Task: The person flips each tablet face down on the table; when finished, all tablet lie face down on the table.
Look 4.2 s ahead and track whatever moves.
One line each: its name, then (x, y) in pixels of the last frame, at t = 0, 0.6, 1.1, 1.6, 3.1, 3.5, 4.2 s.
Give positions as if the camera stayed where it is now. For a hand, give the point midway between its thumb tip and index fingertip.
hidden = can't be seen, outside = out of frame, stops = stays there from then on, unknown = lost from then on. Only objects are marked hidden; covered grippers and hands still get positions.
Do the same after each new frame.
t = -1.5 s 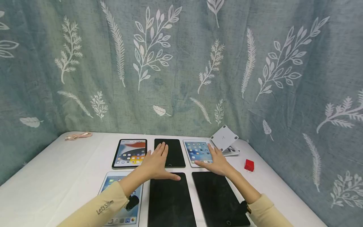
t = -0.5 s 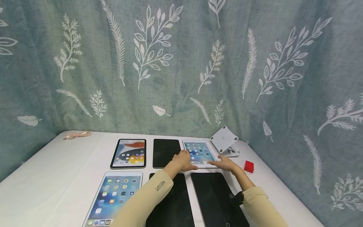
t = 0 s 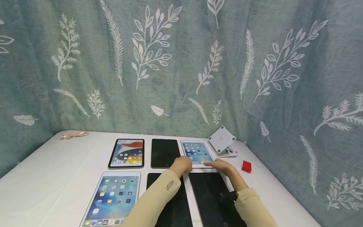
small gold tablet with white bezel: (198, 154) (199, 151) (203, 148) (201, 146) (187, 148) (193, 150) (198, 155)
left hand: (193, 166) (193, 166) (198, 167) (206, 163) (190, 151) (193, 155) (198, 165)
right hand: (212, 161) (216, 154) (219, 147) (215, 141) (195, 156) (201, 158) (207, 164)

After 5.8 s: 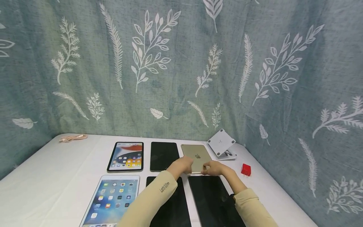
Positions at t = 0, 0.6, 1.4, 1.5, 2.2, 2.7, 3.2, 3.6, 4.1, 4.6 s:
small gray tablet with black bezel: (165, 156) (165, 156) (165, 156) (165, 156) (165, 156) (165, 151) (169, 149) (171, 147) (169, 147) (165, 146)
left hand: (193, 168) (173, 158) (159, 165) (159, 165) (162, 164) (165, 163) (170, 162) (174, 164) (175, 163) (174, 152)
right hand: (206, 169) (190, 161) (179, 164) (179, 162) (181, 157) (180, 151) (183, 148) (185, 144) (181, 141) (173, 147)

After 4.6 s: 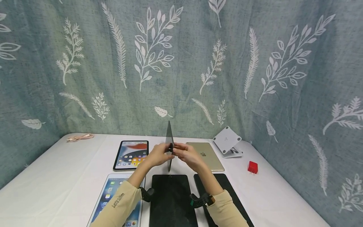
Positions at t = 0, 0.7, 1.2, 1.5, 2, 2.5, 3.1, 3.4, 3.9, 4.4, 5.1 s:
small gray tablet with black bezel: (170, 145) (162, 145) (161, 147) (165, 150) (169, 153) stops
dark gray tablet with thin bezel: (132, 155) (132, 155) (132, 155) (132, 155) (132, 155) (132, 155) (132, 155) (132, 155) (132, 155) (133, 153) (135, 145)
left hand: (179, 150) (165, 143) (160, 152) (163, 157) (166, 163) (164, 164) (142, 158) (133, 158) (129, 162) (130, 163) (136, 164)
right hand: (178, 145) (169, 157) (170, 161) (175, 163) (179, 163) (179, 162) (161, 158) (150, 161) (145, 163) (150, 160) (151, 142)

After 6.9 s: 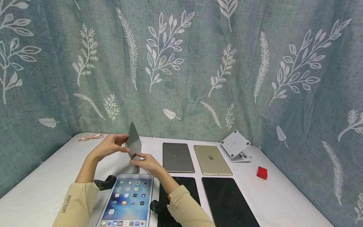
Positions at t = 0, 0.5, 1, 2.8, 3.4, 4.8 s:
dark gray tablet with thin bezel: (134, 145) (134, 148) (141, 155) stops
large gold tablet with white bezel: (128, 200) (128, 200) (128, 200) (128, 197) (133, 190) (121, 191)
left hand: (136, 141) (130, 151) (134, 160) (123, 186) (135, 185) (128, 154)
right hand: (138, 156) (142, 160) (152, 165) (155, 172) (150, 160) (135, 178)

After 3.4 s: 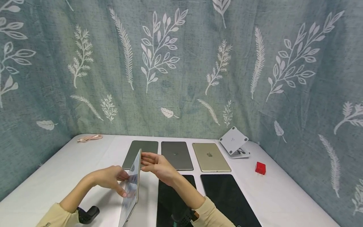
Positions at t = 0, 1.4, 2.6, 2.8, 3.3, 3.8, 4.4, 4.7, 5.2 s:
large gold tablet with white bezel: (131, 189) (119, 190) (120, 198) (120, 200) stops
left hand: (134, 184) (125, 154) (114, 176) (116, 181) (116, 185) (130, 177) (162, 183) (167, 188) (167, 191)
right hand: (147, 159) (133, 177) (150, 189) (150, 190) (148, 189) (151, 179) (180, 174) (190, 178) (193, 179)

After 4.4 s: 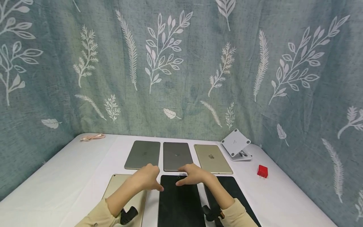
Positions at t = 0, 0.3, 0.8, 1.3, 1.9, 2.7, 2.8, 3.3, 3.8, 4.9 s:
large gray tablet with black bezel: (180, 202) (180, 202) (180, 202) (180, 201) (179, 197) (179, 195) (179, 194) (173, 192) (164, 192) (167, 199)
left hand: (164, 183) (169, 189) (169, 192) (168, 191) (167, 190) (177, 185) (179, 186) (181, 172) (170, 158) (160, 172)
right hand: (182, 175) (192, 179) (195, 180) (198, 175) (194, 165) (191, 158) (190, 158) (181, 164) (173, 171) (181, 183)

